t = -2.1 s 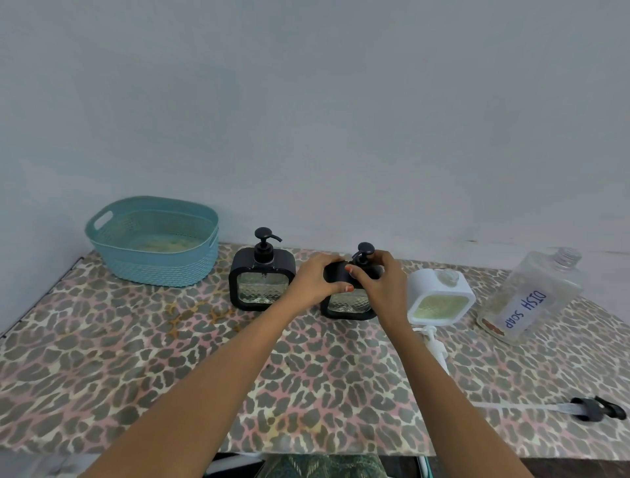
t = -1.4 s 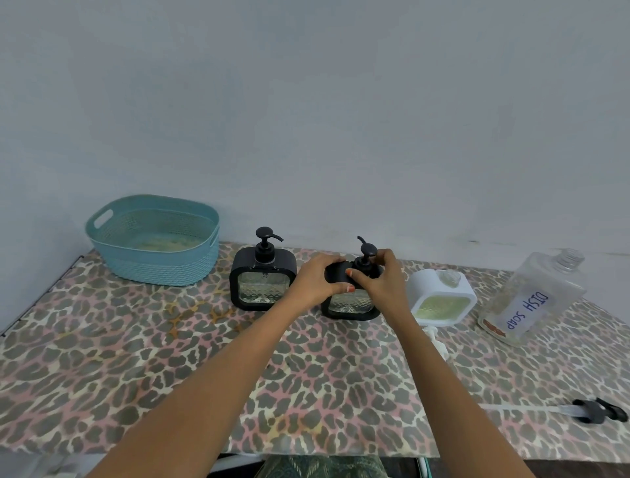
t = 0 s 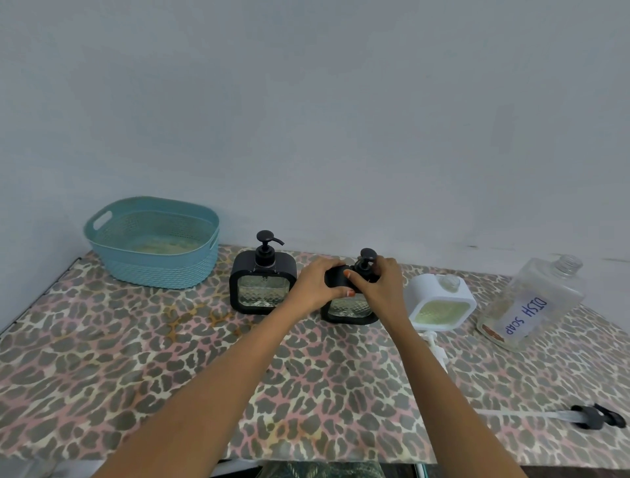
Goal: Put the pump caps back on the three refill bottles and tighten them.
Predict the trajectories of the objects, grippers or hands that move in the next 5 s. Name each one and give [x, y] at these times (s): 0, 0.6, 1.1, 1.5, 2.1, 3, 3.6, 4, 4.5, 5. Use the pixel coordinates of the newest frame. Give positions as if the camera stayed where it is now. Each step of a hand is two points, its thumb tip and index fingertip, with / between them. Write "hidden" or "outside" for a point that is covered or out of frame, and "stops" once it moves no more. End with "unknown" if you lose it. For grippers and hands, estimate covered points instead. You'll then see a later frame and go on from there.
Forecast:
white pump cap with tube: [436, 350] [436, 350] [436, 350] [436, 350] [436, 350] [436, 350] [433, 357] [442, 351] [506, 236] [469, 256]
left hand: [353, 289]/[344, 260] [353, 288]/[343, 259] [355, 289]/[344, 259] [354, 290]/[346, 262] [354, 288]/[343, 259] [385, 292]/[381, 268] [441, 300]/[423, 264] [444, 298]/[429, 283] stops
right hand: [346, 270]/[358, 261] [347, 268]/[362, 262] [351, 273]/[358, 261] [349, 274]/[353, 259] [349, 271]/[357, 265] [435, 291]/[428, 286] [431, 342]/[440, 349] [435, 338]/[441, 348] [511, 226]/[522, 222] [466, 256]/[474, 248]

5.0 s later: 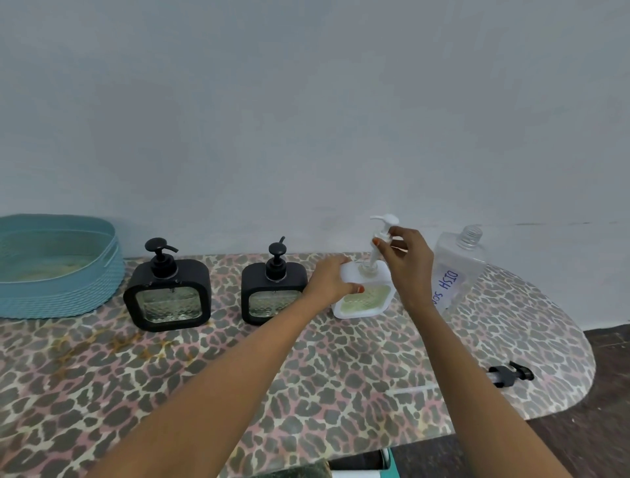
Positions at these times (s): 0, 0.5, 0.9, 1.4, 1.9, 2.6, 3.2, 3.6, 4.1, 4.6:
white pump cap with tube: [382, 239] [373, 258] stops
right hand: [377, 239]/[385, 230] [365, 266]/[377, 254] [366, 268]/[375, 244] [351, 266]/[372, 251] [355, 267]/[374, 256] [354, 267]/[373, 258] [352, 263]/[374, 255] [366, 268]/[366, 252] [363, 267]/[366, 248] [355, 264]/[372, 247]

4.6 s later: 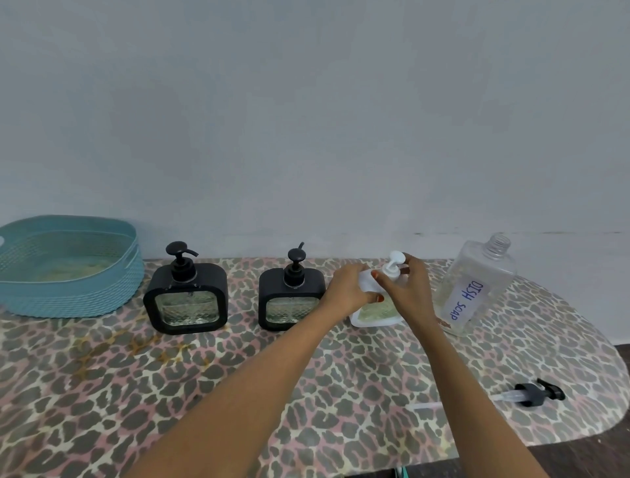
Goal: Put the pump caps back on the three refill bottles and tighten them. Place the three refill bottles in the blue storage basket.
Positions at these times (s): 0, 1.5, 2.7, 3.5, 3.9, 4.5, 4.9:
black square refill bottle: [187, 299] [187, 299] [187, 299] [187, 299] [186, 300] [181, 303] [127, 264]
left hand: [384, 296]/[373, 277] [382, 293]/[372, 281] [335, 300]/[333, 269] [160, 287]/[156, 264] [176, 286]/[162, 253] [167, 302]/[166, 263] [111, 259]/[100, 211]
right hand: [375, 271]/[392, 254] [376, 267]/[391, 266] [369, 292]/[375, 285] [212, 290]/[221, 275] [196, 296]/[220, 252] [192, 302]/[204, 263] [146, 265]/[155, 215]

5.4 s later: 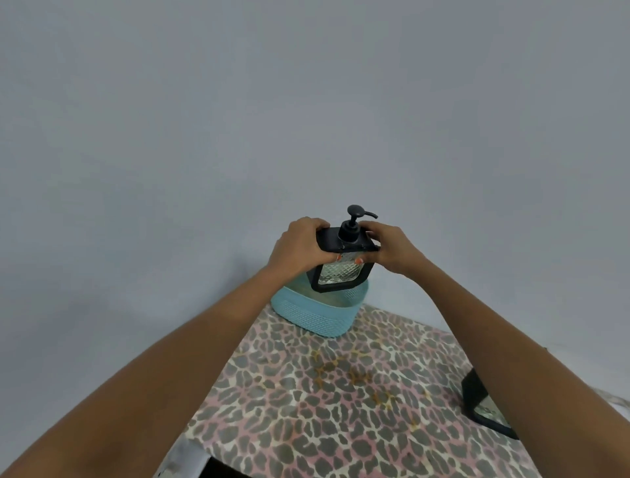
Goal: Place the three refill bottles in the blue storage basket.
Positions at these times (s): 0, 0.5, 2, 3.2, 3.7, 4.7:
black square refill bottle: [342, 259] [308, 263] [292, 270] stops
black square refill bottle: [486, 404] [486, 404] [486, 404] [514, 401] [514, 398] [362, 264]
black pump cap: [536, 367] [536, 367] [536, 367] [532, 367] [533, 364] [372, 224]
left hand: [339, 255]/[330, 227] [309, 264]/[291, 249] [314, 279]/[299, 257] [505, 402]/[495, 358] [505, 397]/[493, 357] [354, 262]/[347, 241]
right hand: [359, 264]/[354, 228] [328, 256]/[314, 240] [355, 273]/[349, 261] [535, 414]/[551, 384] [528, 415]/[531, 376] [375, 271]/[375, 235]

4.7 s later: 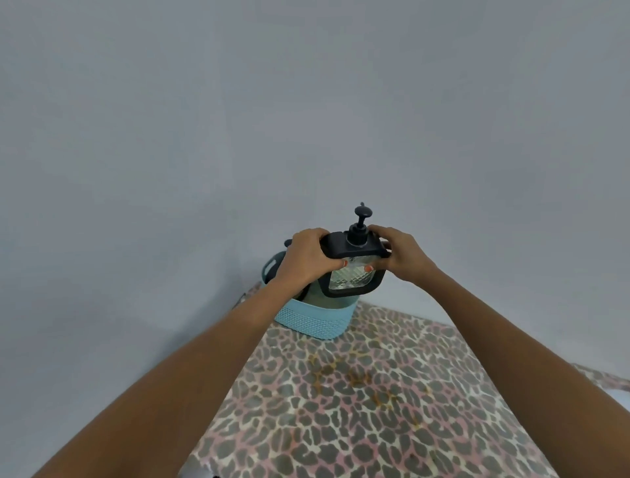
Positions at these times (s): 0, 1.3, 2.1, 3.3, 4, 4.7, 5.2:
black square refill bottle: [352, 264] [315, 284] [319, 282] [310, 284] stops
black pump cap: [360, 223] [316, 260] stops
white square refill bottle: hidden hidden [597, 425] [597, 425] [627, 429] [552, 391] [445, 327]
white pump cap with tube: hidden hidden hidden outside outside [596, 360] [470, 289]
left hand: [345, 263]/[336, 241] [319, 286]/[296, 267] [323, 287]/[312, 271] [571, 413]/[547, 372] [629, 436]/[604, 385] [548, 388]/[536, 351] [436, 322]/[423, 287]
right hand: [368, 270]/[365, 233] [331, 273]/[312, 262] [348, 287]/[341, 271] outside outside [575, 404]/[584, 362] [459, 334]/[466, 296]

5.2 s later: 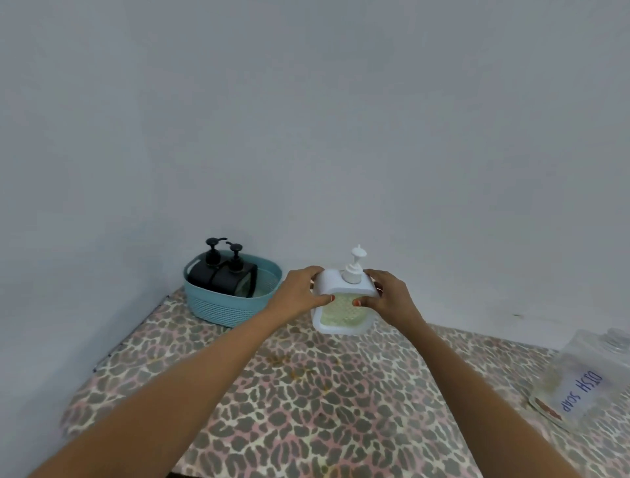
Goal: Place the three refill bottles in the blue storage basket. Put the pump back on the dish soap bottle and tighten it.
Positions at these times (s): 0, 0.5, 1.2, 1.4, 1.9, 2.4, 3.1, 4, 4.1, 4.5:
white square refill bottle: [345, 302] [271, 265] [266, 262] [263, 265] [259, 283] [259, 285] [254, 283] stops
white pump cap with tube: [355, 264] [276, 228] [271, 226] [268, 232] [263, 261] stops
left hand: [334, 295]/[325, 269] [259, 262]/[247, 238] [266, 258]/[242, 246] [267, 264]/[241, 252] [261, 287]/[243, 275] [258, 285]/[243, 271] [283, 290]/[279, 276] [496, 360]/[487, 339] [516, 370]/[504, 348] [563, 383]/[542, 346]
right hand: [353, 304]/[359, 274] [280, 265]/[281, 234] [283, 256]/[270, 236] [281, 256]/[264, 238] [274, 269]/[259, 257] [276, 274]/[263, 265] [313, 299]/[312, 289] [547, 379]/[554, 375] [573, 389]/[581, 386] [595, 388]/outside

